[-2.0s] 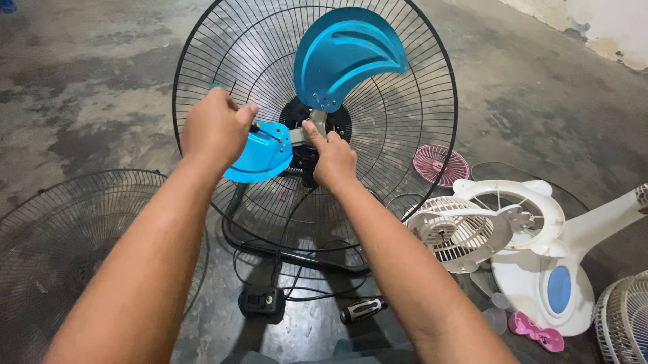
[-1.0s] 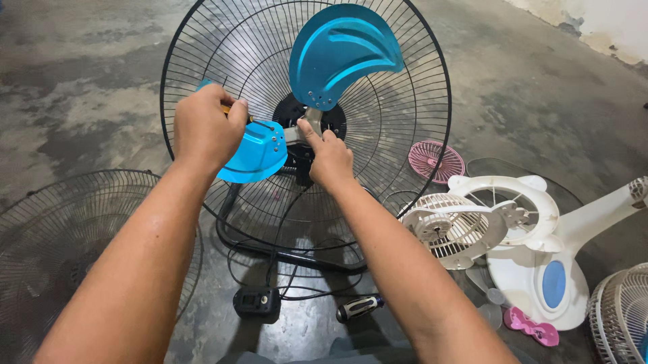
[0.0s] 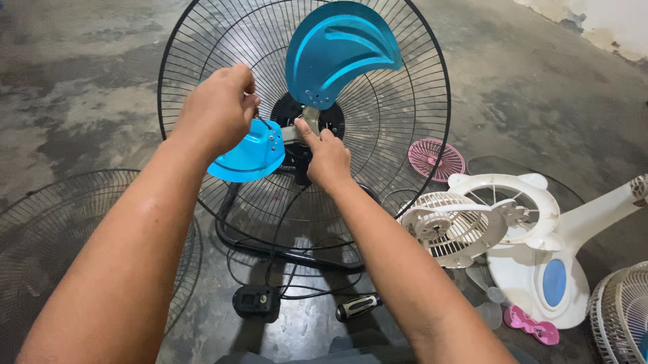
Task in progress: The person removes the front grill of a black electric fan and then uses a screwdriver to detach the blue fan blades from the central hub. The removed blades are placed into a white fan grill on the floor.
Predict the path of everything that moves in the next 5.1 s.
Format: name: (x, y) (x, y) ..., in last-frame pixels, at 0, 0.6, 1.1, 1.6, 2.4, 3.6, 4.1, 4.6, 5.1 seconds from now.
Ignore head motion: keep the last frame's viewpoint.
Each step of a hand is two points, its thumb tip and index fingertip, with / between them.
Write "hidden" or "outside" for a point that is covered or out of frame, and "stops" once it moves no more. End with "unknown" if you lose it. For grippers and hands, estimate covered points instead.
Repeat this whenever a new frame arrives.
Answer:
left hand: (255, 98)/(246, 88) (254, 101)/(236, 101) (252, 105)/(237, 91) (256, 97)/(240, 85) (262, 104)/(231, 104) (259, 99)/(232, 97) (255, 108)/(230, 105) (261, 105)/(233, 109) (248, 102)/(237, 106)

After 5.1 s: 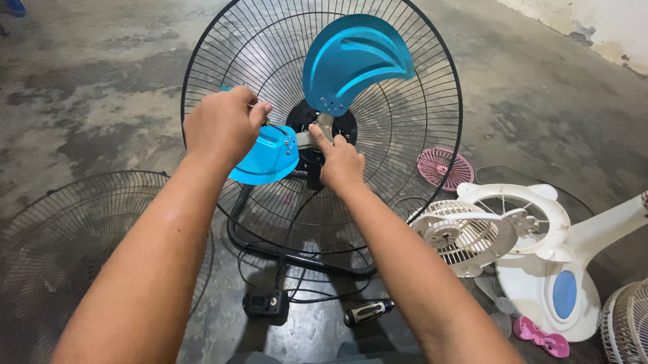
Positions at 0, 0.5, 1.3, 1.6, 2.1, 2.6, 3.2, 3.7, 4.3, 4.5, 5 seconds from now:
yellow and black screwdriver: (263, 120) (246, 116) (239, 117) (241, 122) (299, 112) (418, 148) (514, 211) (538, 262) (532, 277) (531, 278) (533, 265)
left hand: (265, 106)/(254, 109) (242, 98)/(232, 106) (231, 113)/(228, 113) (232, 114)/(228, 117) (290, 129)/(271, 108) (418, 170)/(399, 166) (512, 231)/(490, 224) (541, 279)/(517, 273) (530, 294)/(509, 284) (529, 295)/(509, 285) (535, 285)/(513, 277)
right hand: (333, 166)/(311, 127) (327, 165)/(313, 126) (293, 131)/(291, 131) (287, 132)/(292, 129) (347, 158)/(345, 149) (441, 189)/(450, 185) (541, 249)/(549, 248) (552, 299)/(552, 294) (533, 304)/(536, 301) (536, 303)/(541, 298) (534, 281)/(549, 269)

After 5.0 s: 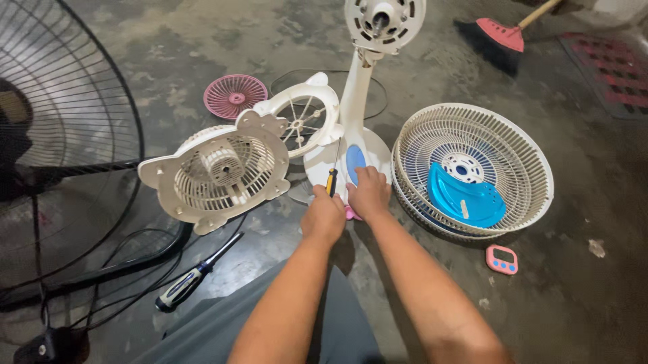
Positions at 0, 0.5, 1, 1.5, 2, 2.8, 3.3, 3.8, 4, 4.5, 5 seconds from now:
yellow and black screwdriver: (332, 177) (284, 173) (151, 195) outside outside outside outside outside outside outside outside
left hand: (337, 195)/(323, 196) (287, 193)/(275, 190) (159, 214)/(143, 215) outside outside outside outside outside outside outside outside
right hand: (348, 187)/(356, 171) (306, 167)/(310, 147) (203, 164)/(198, 146) (77, 189)/(73, 159) (18, 169)/outside (64, 162)/(11, 129) (63, 166)/(3, 133) (60, 162)/(4, 134) stops

